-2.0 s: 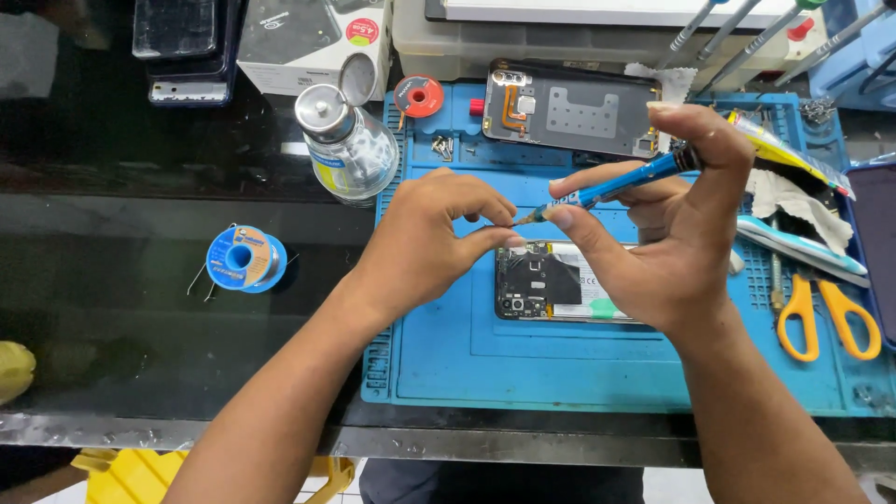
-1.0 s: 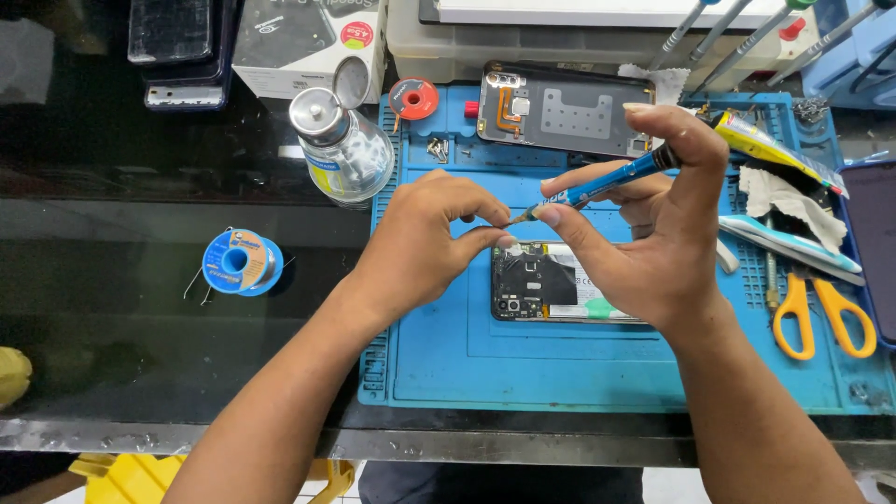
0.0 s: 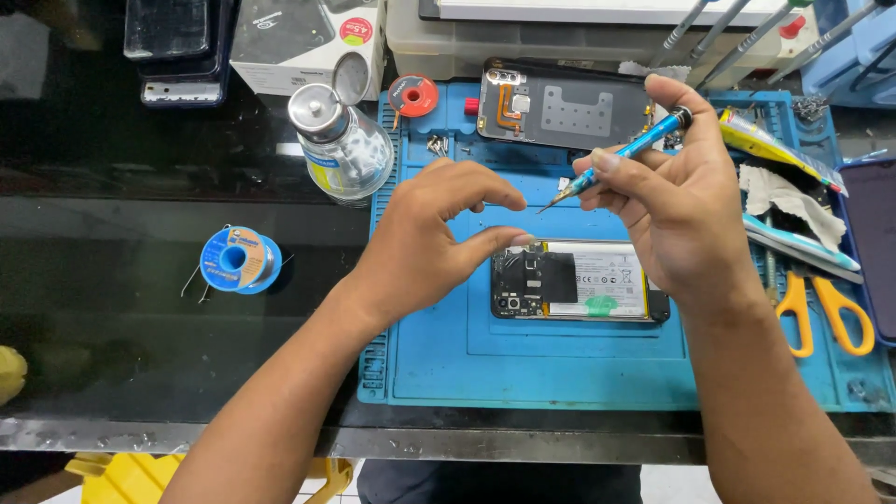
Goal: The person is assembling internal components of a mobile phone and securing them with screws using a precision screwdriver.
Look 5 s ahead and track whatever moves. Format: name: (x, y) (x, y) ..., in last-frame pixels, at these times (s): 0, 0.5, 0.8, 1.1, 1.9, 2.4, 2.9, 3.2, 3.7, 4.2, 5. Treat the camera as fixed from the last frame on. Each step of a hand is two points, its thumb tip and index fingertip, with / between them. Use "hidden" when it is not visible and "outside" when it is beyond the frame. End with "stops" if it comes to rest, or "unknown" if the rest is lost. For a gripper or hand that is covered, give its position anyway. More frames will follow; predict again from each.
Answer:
blue precision screwdriver: (620, 155) (609, 186) (586, 206) (578, 211) (568, 233) (569, 234) (567, 233) (568, 231) (569, 231) (568, 232) (666, 141)
left hand: (530, 238)/(520, 213) (462, 277)/(522, 272) (466, 283)/(526, 279) (466, 287)/(524, 282) (466, 287)/(522, 284) (464, 288)/(522, 282) (462, 286)/(522, 283) (462, 284)/(521, 278) (464, 286)/(522, 282) (465, 288)/(520, 283) (470, 294)/(500, 300)
right hand: (602, 161)/(648, 88) (567, 218)/(614, 120) (556, 243)/(579, 147) (551, 248)/(567, 163) (543, 256)/(558, 193) (543, 265)/(566, 199) (542, 269)/(564, 205) (550, 267)/(557, 204) (556, 266)/(563, 202) (548, 264)/(561, 206) (608, 157)/(702, 85)

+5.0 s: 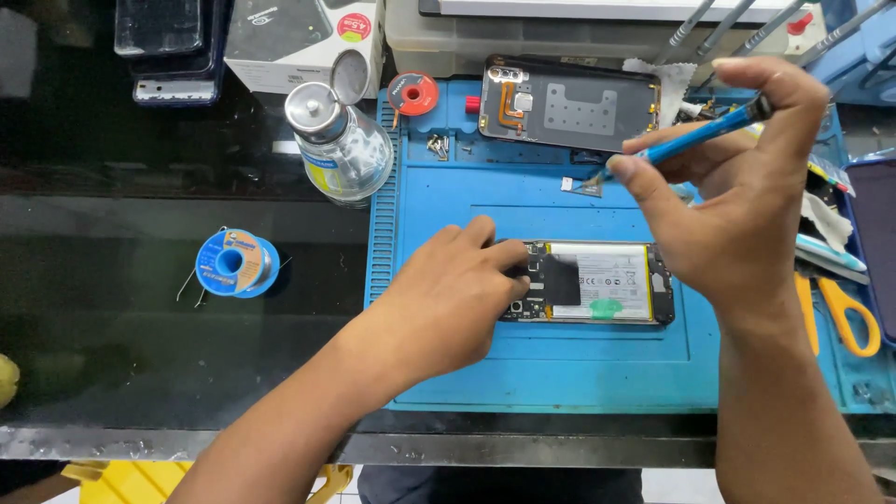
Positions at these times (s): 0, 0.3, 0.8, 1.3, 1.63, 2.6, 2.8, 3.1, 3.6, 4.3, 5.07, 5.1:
blue precision screwdriver: (676, 144) (696, 129) (662, 75) (609, 86) (620, 90) (620, 118) (618, 121) (613, 128) (631, 125) (593, 148) stops
left hand: (472, 297)/(503, 303) (479, 287)/(519, 291) (452, 202)/(493, 180) (447, 186)/(483, 162) (446, 186)/(482, 162) (549, 190)/(532, 154) (544, 183)/(537, 170) (537, 187)/(536, 183) (508, 207)/(522, 187) (497, 195)/(514, 172) (525, 214)/(518, 205) (524, 214)/(518, 207)
right hand: (616, 160)/(716, 87) (644, 131)/(754, 64) (617, 77)/(716, 11) (566, 98)/(640, 20) (581, 101)/(655, 21) (583, 123)/(655, 50) (582, 125)/(652, 53) (578, 134)/(647, 58) (592, 134)/(663, 54) (557, 166)/(604, 81) (559, 159)/(617, 71) (559, 159)/(617, 71)

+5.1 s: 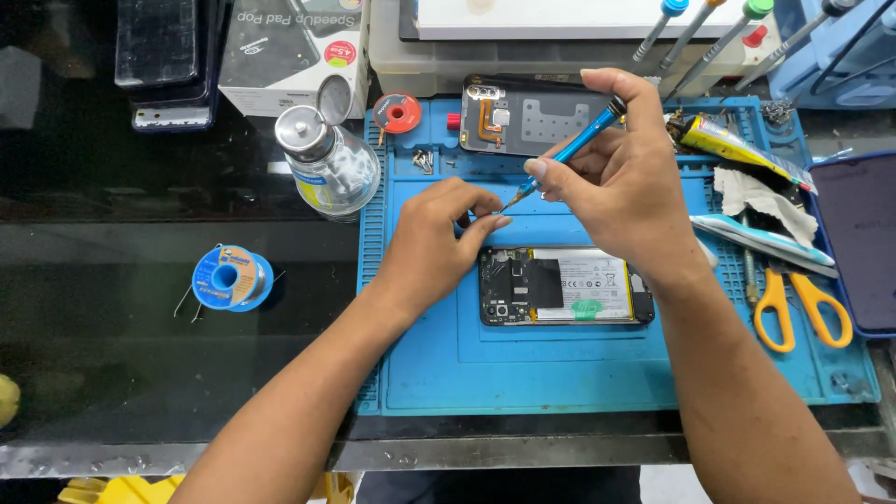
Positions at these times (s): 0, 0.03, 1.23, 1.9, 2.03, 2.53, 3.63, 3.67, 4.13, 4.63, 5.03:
blue precision screwdriver: (564, 154) (564, 154) (565, 155) (536, 195) (524, 207) (508, 219) (506, 227) (509, 225) (516, 220) (505, 226) (501, 225)
left hand: (505, 222)/(498, 213) (505, 221)/(498, 215) (502, 228)/(496, 210) (408, 287)/(501, 284) (409, 290)/(502, 282) (411, 294)/(501, 284) (409, 296)/(500, 287) (410, 295)/(501, 287) stops
right hand: (532, 168)/(580, 86) (532, 168)/(580, 86) (530, 170)/(579, 87) (500, 223)/(542, 134) (491, 235)/(530, 141) (478, 254)/(502, 169) (490, 258)/(491, 193) (486, 258)/(495, 194) (489, 257)/(509, 186) (484, 261)/(496, 193) (490, 255)/(482, 188)

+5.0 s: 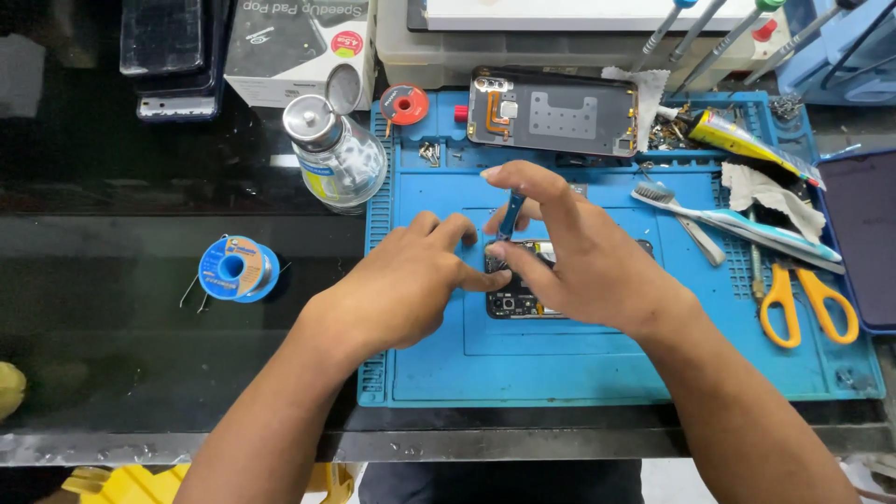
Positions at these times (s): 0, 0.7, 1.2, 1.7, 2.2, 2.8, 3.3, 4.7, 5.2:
blue precision screwdriver: (510, 218) (512, 218) (512, 219) (558, 172) (563, 175) (531, 212) (532, 211) (513, 244) (520, 251)
left hand: (422, 289)/(505, 285) (425, 288)/(504, 284) (423, 287)/(505, 284) (436, 273)/(505, 277) (458, 225)/(481, 212) (449, 210)/(470, 196) stops
right hand: (498, 249)/(491, 180) (490, 253)/(498, 183) (493, 252)/(498, 182) (526, 197)/(575, 116) (534, 191)/(579, 112) (508, 236)/(527, 157) (509, 234)/(529, 154) (497, 276)/(501, 206) (497, 278)/(498, 215)

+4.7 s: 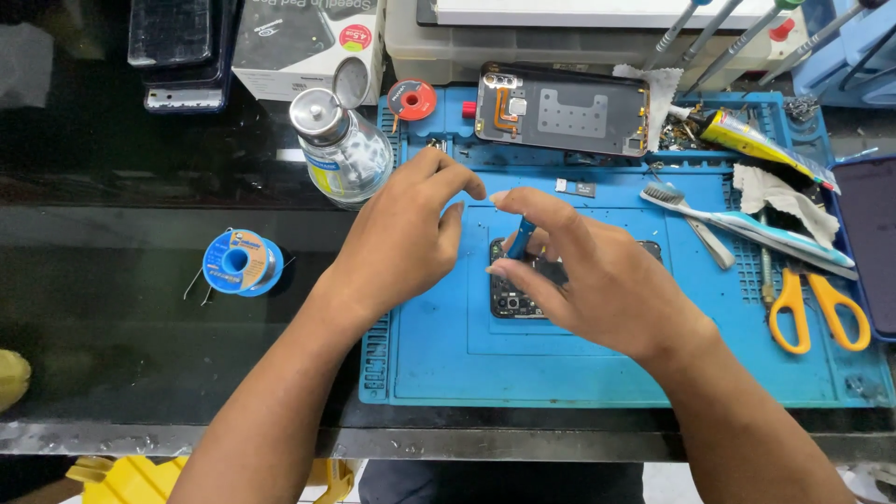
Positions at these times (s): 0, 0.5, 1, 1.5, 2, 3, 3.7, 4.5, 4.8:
right hand: (503, 274)/(509, 203) (503, 276)/(506, 212) (497, 279)/(486, 227) (512, 281)/(504, 228) (527, 266)/(501, 211) (514, 274)/(491, 210) (501, 275)/(496, 222) (511, 283)/(493, 222) (510, 285)/(488, 224)

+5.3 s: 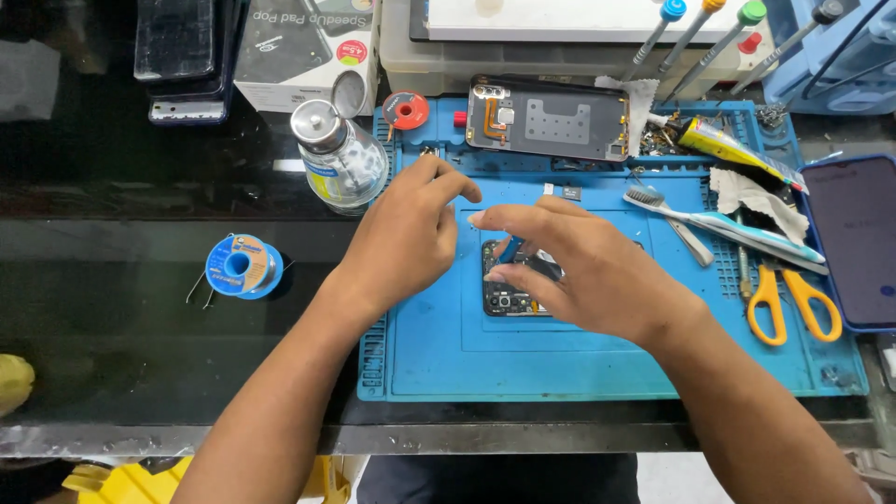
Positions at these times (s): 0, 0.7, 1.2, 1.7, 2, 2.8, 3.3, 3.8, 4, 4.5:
blue precision screwdriver: (510, 251) (510, 250) (511, 248) (508, 250) (506, 251) (504, 252) (586, 156) (565, 154) (563, 154) (566, 166)
left hand: (441, 208)/(473, 201) (439, 209)/(471, 199) (441, 208)/(471, 198) (438, 208)/(472, 198) (440, 206)/(471, 197) (440, 206)/(471, 198) (436, 214)/(471, 203) (439, 223)/(477, 195) (439, 222)/(477, 195) (505, 222)/(483, 205)
right hand: (499, 280)/(481, 224) (503, 276)/(483, 221) (501, 277)/(479, 218) (495, 282)/(478, 219) (499, 278)/(473, 223) (494, 287)/(475, 221) (558, 171)/(608, 99) (540, 167)/(583, 105) (538, 169)/(579, 105) (545, 179)/(594, 111)

